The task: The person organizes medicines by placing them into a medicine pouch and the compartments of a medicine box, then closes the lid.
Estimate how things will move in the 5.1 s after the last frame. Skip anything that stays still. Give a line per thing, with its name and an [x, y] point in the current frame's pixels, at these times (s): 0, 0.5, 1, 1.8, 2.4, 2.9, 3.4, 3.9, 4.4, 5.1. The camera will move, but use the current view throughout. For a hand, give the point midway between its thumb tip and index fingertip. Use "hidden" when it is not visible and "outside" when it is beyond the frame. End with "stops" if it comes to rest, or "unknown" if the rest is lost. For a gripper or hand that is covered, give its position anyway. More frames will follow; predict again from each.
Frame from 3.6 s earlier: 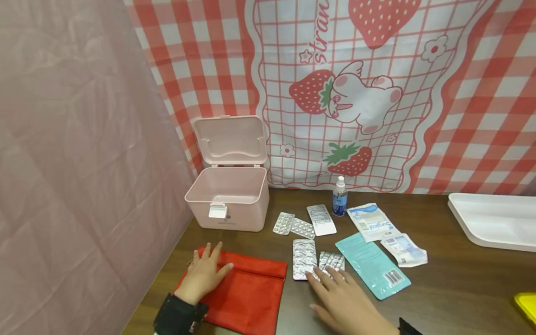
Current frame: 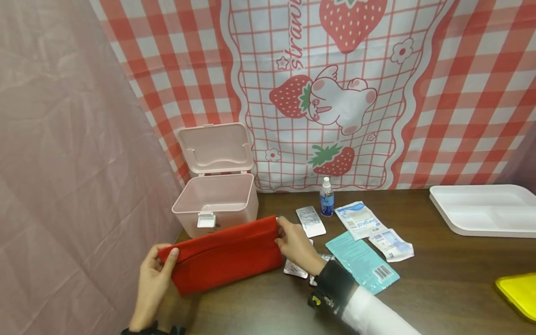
red fabric pouch: [226, 256] [235, 253] [240, 252] [236, 252] [235, 252] [236, 250] [236, 251] [237, 256] [239, 256] [241, 254]
left hand: [183, 248] [196, 251] [199, 253] [200, 253] [201, 253] [203, 254] [202, 253] [202, 250] [205, 248] [212, 253]
right hand: [281, 235] [288, 225] [287, 222] [261, 244] [256, 247] [257, 244] [254, 247] [256, 261] [261, 269] [267, 266]

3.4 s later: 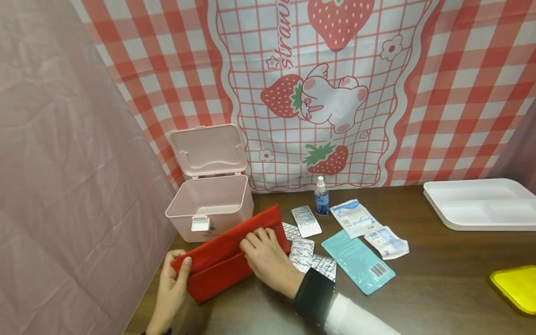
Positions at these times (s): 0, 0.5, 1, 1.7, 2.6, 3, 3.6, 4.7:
right hand: [249, 249] [251, 263] [256, 271] [262, 268] [304, 247] [314, 253] [306, 265] [313, 256]

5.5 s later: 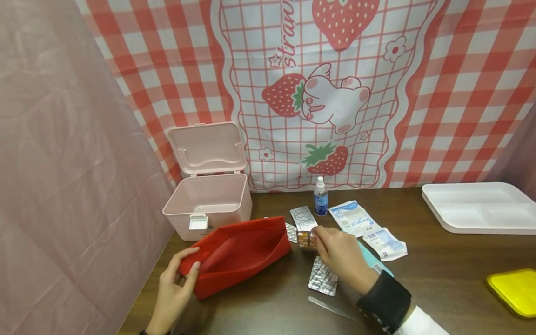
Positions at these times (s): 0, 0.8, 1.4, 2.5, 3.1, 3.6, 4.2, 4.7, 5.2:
silver blister pack of orange capsules: [306, 239] [295, 228] [258, 241] hidden hidden hidden hidden hidden hidden
right hand: [319, 234] [310, 224] [269, 233] [248, 260] [245, 264] [255, 256] [290, 248] [319, 262] [330, 270]

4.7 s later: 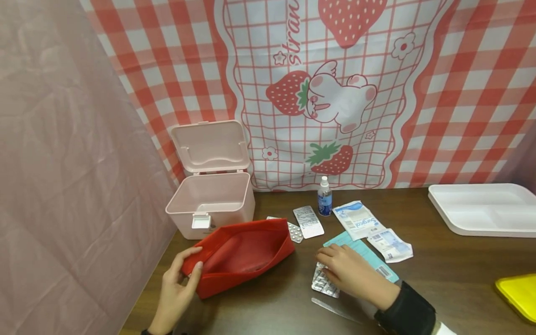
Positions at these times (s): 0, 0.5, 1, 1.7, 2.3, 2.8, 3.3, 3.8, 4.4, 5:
silver blister pack of dark pills: [325, 281] [326, 279] [319, 278] [316, 269] [317, 262] [301, 252] [272, 249] [246, 255] [244, 263] [247, 268]
right hand: [323, 263] [334, 272] [328, 275] [331, 267] [331, 259] [317, 248] [291, 243] [264, 250] [261, 257] [265, 261]

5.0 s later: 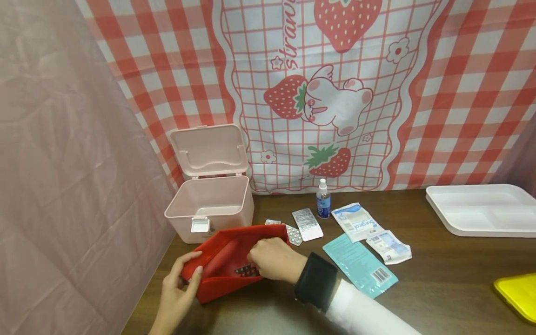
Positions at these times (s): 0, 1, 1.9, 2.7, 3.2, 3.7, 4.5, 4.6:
silver blister pack of dark pills: [246, 271] [257, 269] stops
metal tweezers: [328, 309] [328, 309] [328, 309] [322, 304] [322, 306] [321, 307] [312, 286] [308, 278]
right hand: [264, 264] [270, 257] [318, 271] [339, 310] [343, 310] [341, 307] [326, 279] [321, 272]

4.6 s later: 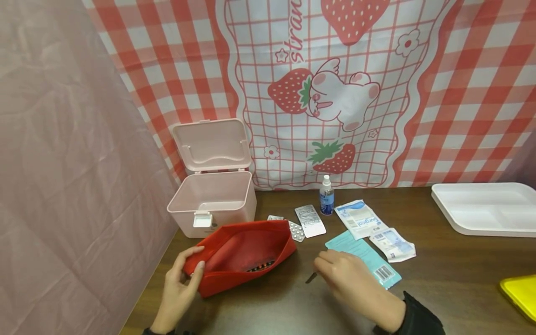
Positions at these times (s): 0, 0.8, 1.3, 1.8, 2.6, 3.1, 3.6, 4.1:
metal tweezers: [312, 277] [258, 252] [241, 264] [246, 265] stops
right hand: [324, 270] [269, 246] [248, 260] [251, 268] [260, 257] [277, 240] [301, 221] [302, 224]

